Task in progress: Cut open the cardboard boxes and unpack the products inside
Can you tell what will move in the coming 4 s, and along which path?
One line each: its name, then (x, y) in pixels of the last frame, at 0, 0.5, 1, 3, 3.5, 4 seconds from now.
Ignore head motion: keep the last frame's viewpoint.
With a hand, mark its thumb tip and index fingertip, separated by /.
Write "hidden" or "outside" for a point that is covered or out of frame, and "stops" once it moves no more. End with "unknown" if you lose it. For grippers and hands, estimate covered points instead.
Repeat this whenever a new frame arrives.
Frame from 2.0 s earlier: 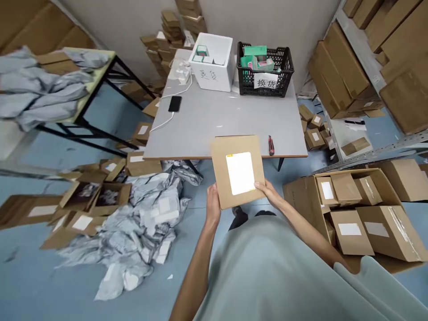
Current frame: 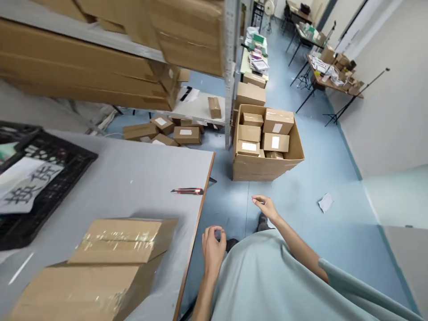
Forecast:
long taped cardboard box with white label: hidden hidden hidden (260, 119) (253, 137) (270, 124)
left hand: (222, 231)/(223, 229) (310, 185)/(309, 188) (328, 151)/(328, 152) (268, 120)/(266, 125) (258, 138)/(259, 142) (272, 128)/(272, 131)
right hand: (252, 199)/(251, 199) (321, 181)/(317, 180) (342, 152)/(339, 154) (271, 114)/(267, 115) (260, 134)/(259, 135) (272, 121)/(272, 124)

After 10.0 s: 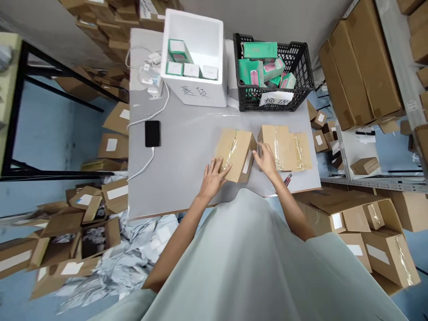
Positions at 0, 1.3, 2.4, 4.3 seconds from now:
long taped cardboard box with white label: (235, 155) (209, 172) (212, 163) (218, 168)
left hand: (225, 179)/(230, 164) (183, 185)/(194, 186) (188, 169)/(192, 170) (187, 185)/(198, 189)
right hand: (252, 151)/(255, 144) (227, 187)/(234, 180) (230, 168)/(233, 163) (237, 181)/(242, 178)

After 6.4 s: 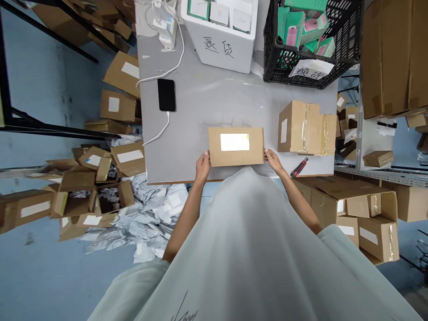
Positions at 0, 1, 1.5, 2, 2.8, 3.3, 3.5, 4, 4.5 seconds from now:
long taped cardboard box with white label: (236, 146) (234, 144) (242, 139) (227, 140) (229, 129) (234, 133) (234, 133) (236, 141) (243, 148)
left hand: (208, 149)/(214, 152) (213, 138)/(212, 144) (212, 134)/(219, 143) (206, 137)/(201, 135) (210, 140)/(208, 134) (214, 150)/(215, 142) unknown

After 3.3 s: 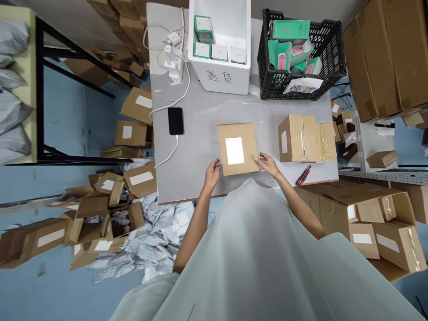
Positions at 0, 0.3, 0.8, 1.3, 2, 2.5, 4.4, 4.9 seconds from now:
small taped cardboard box: (326, 142) (326, 142) (326, 142) (326, 142) (326, 142) (326, 142) (315, 112) (313, 110)
medium taped cardboard box: (299, 138) (299, 138) (299, 138) (299, 138) (299, 138) (299, 138) (285, 111) (286, 110)
long taped cardboard box with white label: (238, 148) (239, 149) (241, 156) (248, 162) (247, 165) (254, 156) (237, 161) (237, 161)
right hand: (252, 157)/(256, 153) (252, 135)/(249, 140) (270, 154)/(265, 158) (273, 153)/(268, 166) (269, 168)/(269, 166) (281, 160)/(279, 153) (309, 127)/(314, 130) (299, 174)/(303, 174)

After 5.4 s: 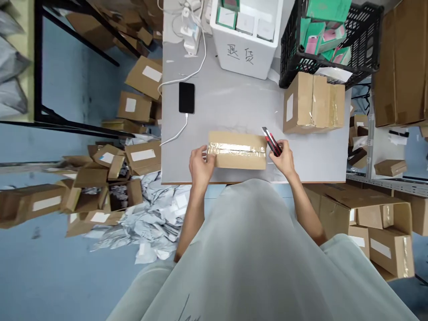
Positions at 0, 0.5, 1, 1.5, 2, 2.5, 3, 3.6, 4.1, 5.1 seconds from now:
long taped cardboard box with white label: (237, 150) (235, 150) (235, 153) (239, 155) (242, 156) (240, 154) (240, 156) (264, 157) (267, 150) (272, 154)
red and black utility knife: (272, 142) (210, 150) (204, 153) (208, 158) (281, 162) (307, 155) (288, 162) (300, 156) (307, 145) (269, 170)
left hand: (212, 154)/(207, 146) (209, 157)/(209, 152) (210, 159)/(209, 154) (211, 161)/(210, 156) (214, 161)/(213, 156) (223, 157)/(215, 147) (256, 158)/(268, 142) (249, 157)/(249, 132) (254, 157)/(243, 134) (256, 149)/(251, 144)
right hand: (271, 152)/(274, 142) (230, 150)/(220, 147) (224, 154)/(217, 151) (224, 160)/(220, 161) (289, 163)/(280, 163) (306, 162)/(303, 154) (278, 168)/(281, 164) (289, 161)/(293, 156) (296, 151)/(301, 144) (269, 175)/(266, 163)

